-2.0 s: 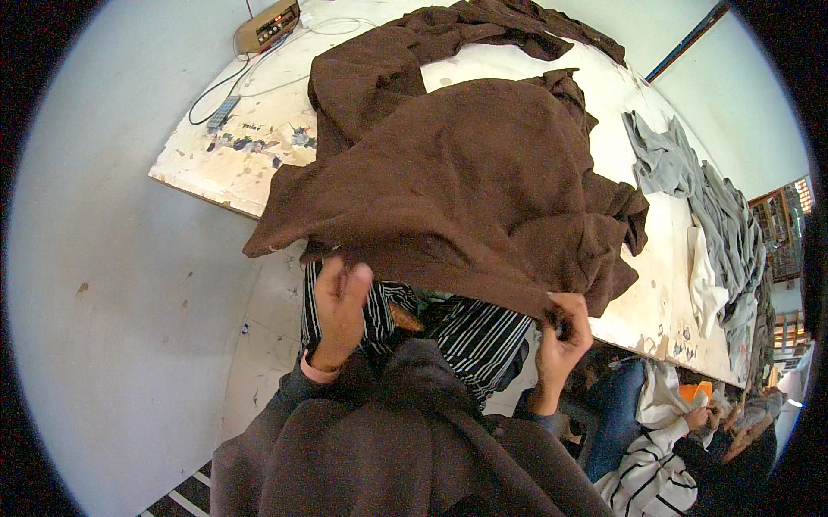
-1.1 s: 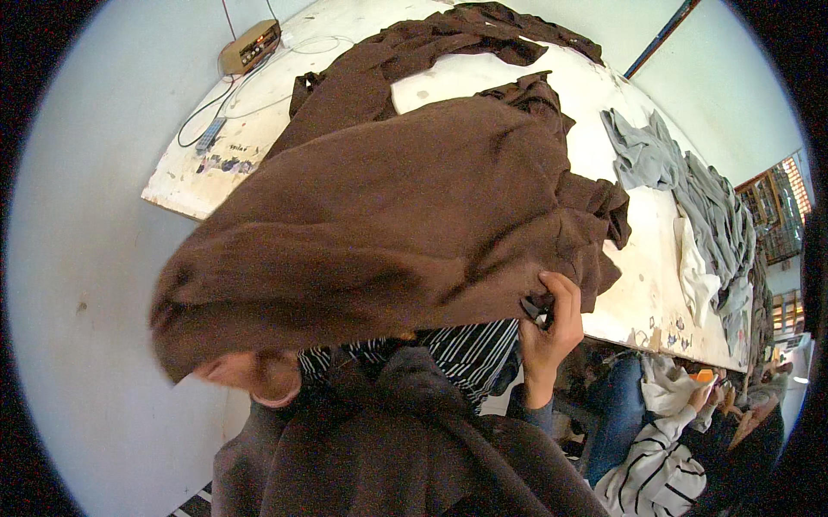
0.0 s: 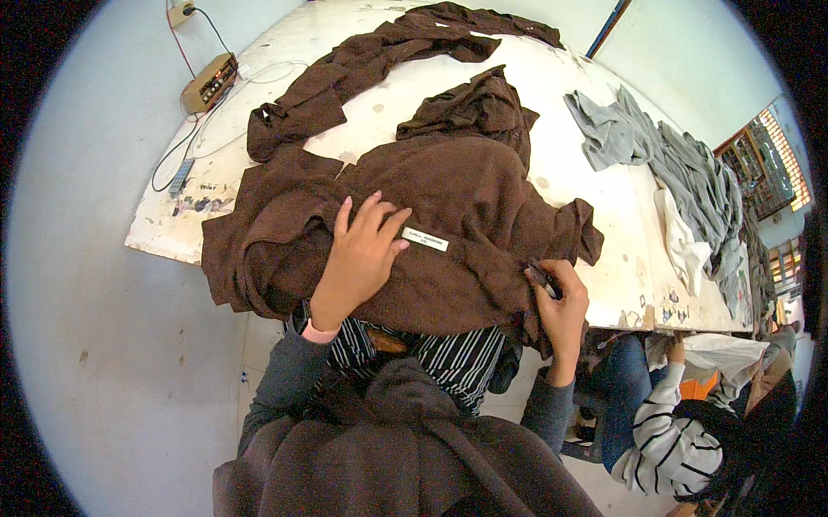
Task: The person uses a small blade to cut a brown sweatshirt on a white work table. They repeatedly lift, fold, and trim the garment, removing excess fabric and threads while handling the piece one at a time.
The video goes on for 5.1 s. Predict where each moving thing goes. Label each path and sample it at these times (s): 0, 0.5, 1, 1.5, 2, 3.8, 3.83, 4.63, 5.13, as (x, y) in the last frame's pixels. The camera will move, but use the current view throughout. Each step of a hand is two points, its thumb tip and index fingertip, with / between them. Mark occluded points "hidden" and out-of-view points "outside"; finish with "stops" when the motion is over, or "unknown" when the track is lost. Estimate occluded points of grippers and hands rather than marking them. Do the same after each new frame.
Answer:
brown buttoned garment: (420, 226) (424, 220) (420, 218) (423, 219) (423, 222) (427, 222) (427, 222) (431, 218) (437, 225)
small black thread snips: (545, 280) (535, 278) (425, 323) (468, 342) (468, 310) (451, 306) (451, 307) (477, 326) hidden
left hand: (402, 240)/(404, 217) (378, 235)/(394, 244) (381, 257)/(409, 262) (392, 256)/(408, 273) (395, 257)/(397, 278) (411, 276)/(413, 266) (411, 276)/(413, 267) (429, 296)/(413, 285) (330, 240)/(328, 240)
right hand: (532, 278)/(542, 266) (526, 278)/(543, 257) (432, 307)/(424, 287) (431, 338)/(439, 322) (457, 314)/(473, 291) (456, 316)/(465, 298) (456, 316)/(465, 299) (457, 311)/(472, 286) (541, 271)/(548, 257)

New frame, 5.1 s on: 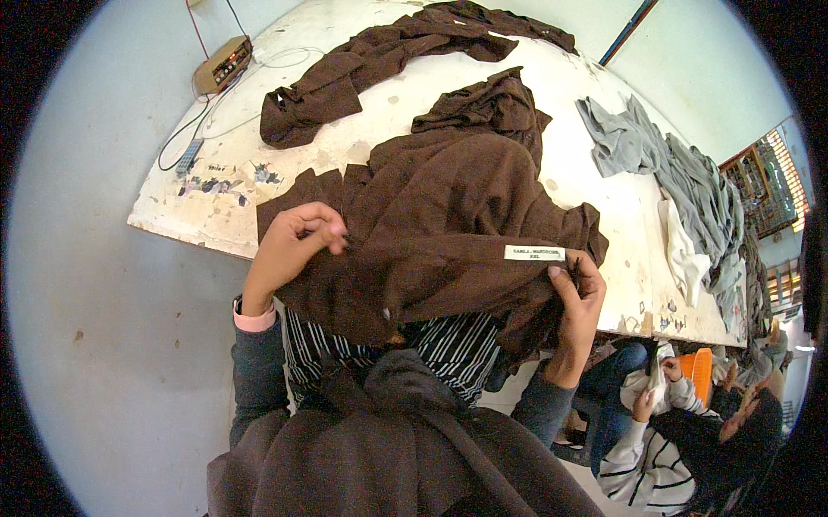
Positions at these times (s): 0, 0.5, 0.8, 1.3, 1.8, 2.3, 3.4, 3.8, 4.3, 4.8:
brown buttoned garment: (446, 220) (443, 220) (446, 224) (446, 224) (449, 225) (449, 257) (439, 195) stops
small black thread snips: hidden hidden hidden (552, 276) (495, 287) (657, 201) (603, 271) (585, 290) (510, 233) (502, 230)
left hand: (340, 228)/(338, 228) (416, 333)/(406, 285) (366, 284)/(372, 281) (369, 284)/(377, 275) (416, 344)/(425, 309) (314, 379)/(321, 349) (293, 264)/(282, 230) (298, 274)/(274, 230) stops
right hand: (547, 270)/(554, 257) (550, 261)/(553, 250) (548, 261)/(548, 253) (532, 272)/(555, 244) (457, 284)/(459, 278) (629, 176)/(612, 178) (616, 287)/(612, 277) (571, 282)/(594, 269) (510, 242)/(523, 236) (501, 238)/(513, 238)

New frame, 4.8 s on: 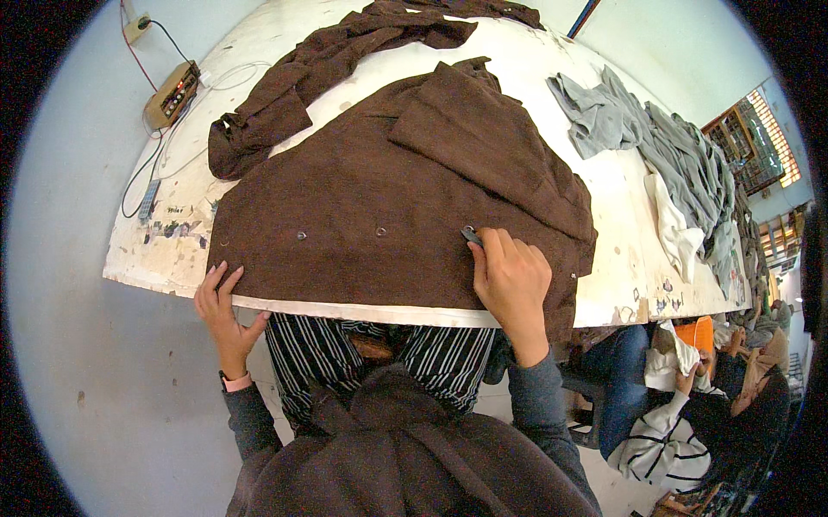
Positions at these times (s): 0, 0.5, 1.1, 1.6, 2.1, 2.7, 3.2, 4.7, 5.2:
small black thread snips: (474, 238) (534, 183) (587, 134) (584, 256) (554, 244) (409, 245) (404, 247) (396, 291) (476, 256)
left hand: (270, 307)/(235, 268) (272, 307)/(240, 269) (269, 305)/(236, 268) (264, 309)/(231, 271) (270, 308)/(235, 271) (278, 307)/(246, 271) (278, 310)/(246, 274) (279, 304)/(215, 268) (258, 337)/(242, 317)
right hand: (472, 246)/(485, 245) (579, 174)/(578, 167) (568, 138)/(577, 121) (573, 245)/(586, 245) (537, 240)/(552, 232) (409, 252)/(418, 243) (393, 250)/(404, 241) (383, 302)/(388, 277) (453, 261)/(456, 257)

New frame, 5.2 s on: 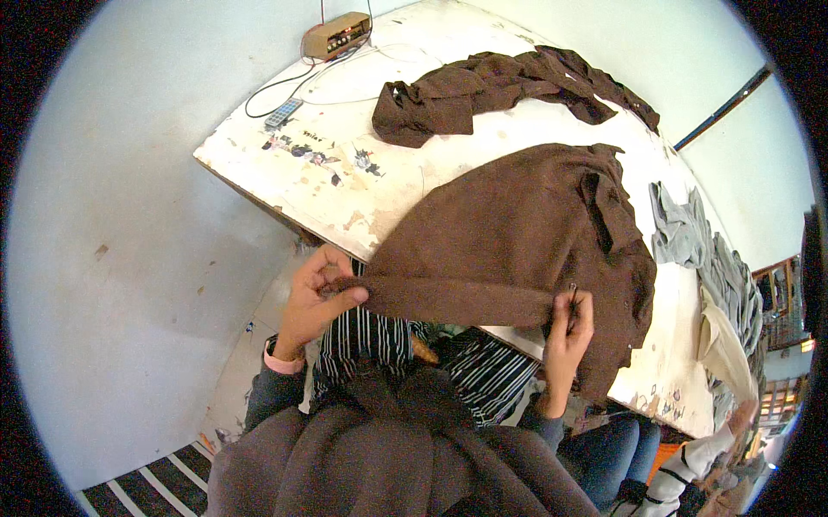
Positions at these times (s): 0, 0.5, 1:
brown buttoned garment: (517, 252) (545, 244) (562, 253)
small black thread snips: (572, 305) (532, 302) (585, 248)
left hand: (363, 288)/(359, 264) (458, 325)/(467, 277) (466, 313)/(475, 303)
right hand: (553, 301)/(557, 300) (493, 298)/(500, 277) (561, 243)/(564, 239)

